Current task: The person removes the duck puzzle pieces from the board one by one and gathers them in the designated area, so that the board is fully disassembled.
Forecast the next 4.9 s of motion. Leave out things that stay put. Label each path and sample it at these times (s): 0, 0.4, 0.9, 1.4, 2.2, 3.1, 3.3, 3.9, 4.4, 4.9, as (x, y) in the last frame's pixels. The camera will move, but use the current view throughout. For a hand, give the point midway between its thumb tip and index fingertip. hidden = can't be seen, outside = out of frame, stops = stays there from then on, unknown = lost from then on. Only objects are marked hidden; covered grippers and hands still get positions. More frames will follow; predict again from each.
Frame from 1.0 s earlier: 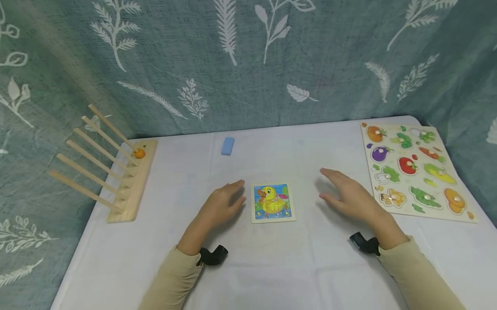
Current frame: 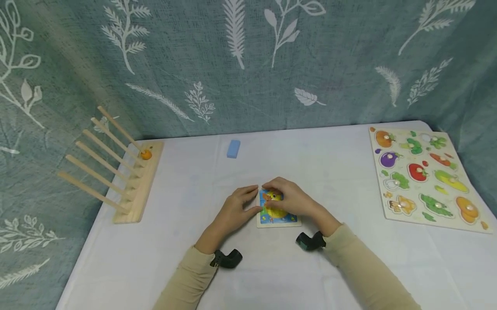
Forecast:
blue puzzle piece with orange duck beak: (266, 196) (266, 197) (266, 197) (267, 195) (279, 183) (306, 161) stops
right hand: (254, 194) (252, 195) (252, 195) (253, 192) (267, 178) (294, 159) (295, 159) (280, 174) (263, 191) (262, 195)

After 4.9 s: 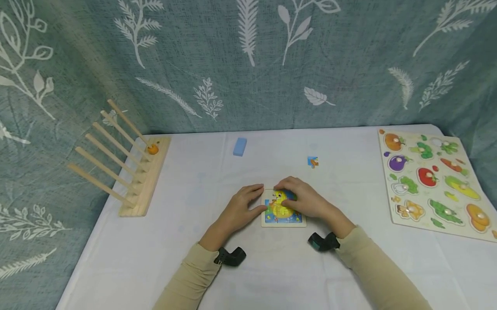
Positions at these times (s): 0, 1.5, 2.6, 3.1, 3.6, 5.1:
puzzle piece with yellow duck head: (281, 195) (281, 195) (282, 195) (283, 193) (282, 191) (333, 161)
right hand: (267, 194) (269, 193) (270, 191) (271, 191) (271, 188) (320, 160)

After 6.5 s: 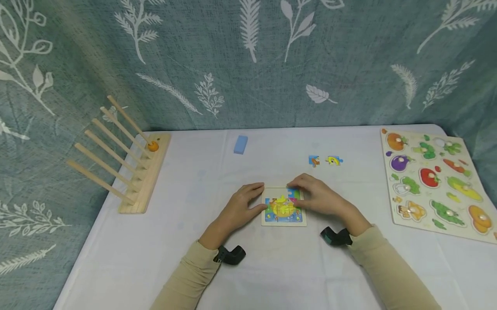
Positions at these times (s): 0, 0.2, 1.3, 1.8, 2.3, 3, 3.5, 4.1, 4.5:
right hand: (278, 195) (278, 196) (278, 198) (277, 197) (278, 195) (278, 193) (278, 193) (277, 193) (287, 185)

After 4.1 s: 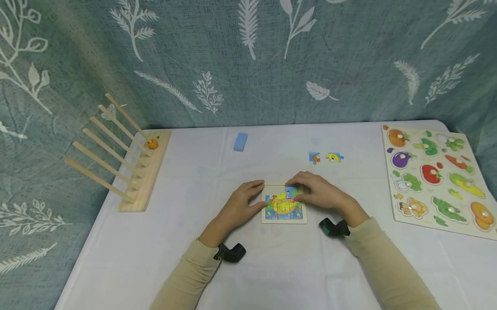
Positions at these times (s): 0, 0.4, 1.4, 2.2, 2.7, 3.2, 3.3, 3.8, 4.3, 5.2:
blue, green and pink corner puzzle piece: (292, 192) (299, 184) (355, 158) stops
right hand: (277, 192) (287, 183) (340, 156) (324, 158) (281, 186) (260, 199) stops

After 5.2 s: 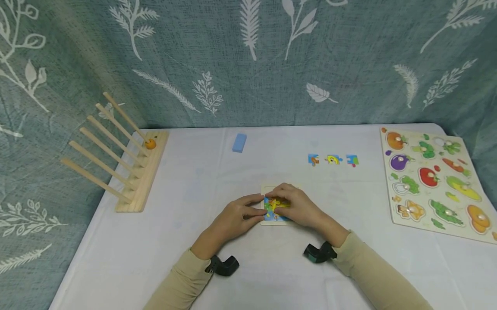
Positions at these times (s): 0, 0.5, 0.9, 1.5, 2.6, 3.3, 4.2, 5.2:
blue and yellow duck chest puzzle piece: (271, 203) (272, 201) (289, 185) (315, 175) hidden (315, 175) stops
right hand: (260, 201) (261, 198) (278, 183) (304, 173) (292, 178) (270, 198) stops

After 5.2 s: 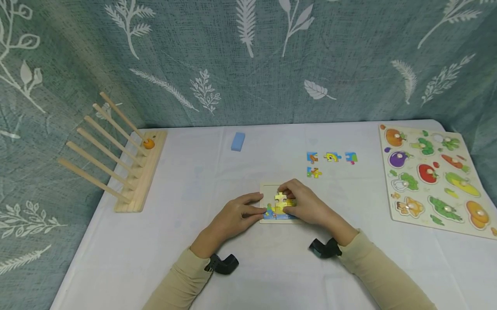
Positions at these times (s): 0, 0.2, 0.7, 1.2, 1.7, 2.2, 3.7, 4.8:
yellow duck body puzzle piece: (281, 201) (281, 200) (281, 199) (281, 200) (281, 198) (316, 175) hidden (333, 175)
right hand: (270, 199) (271, 197) (272, 197) (271, 198) (272, 194) (306, 173) (297, 181) (278, 201)

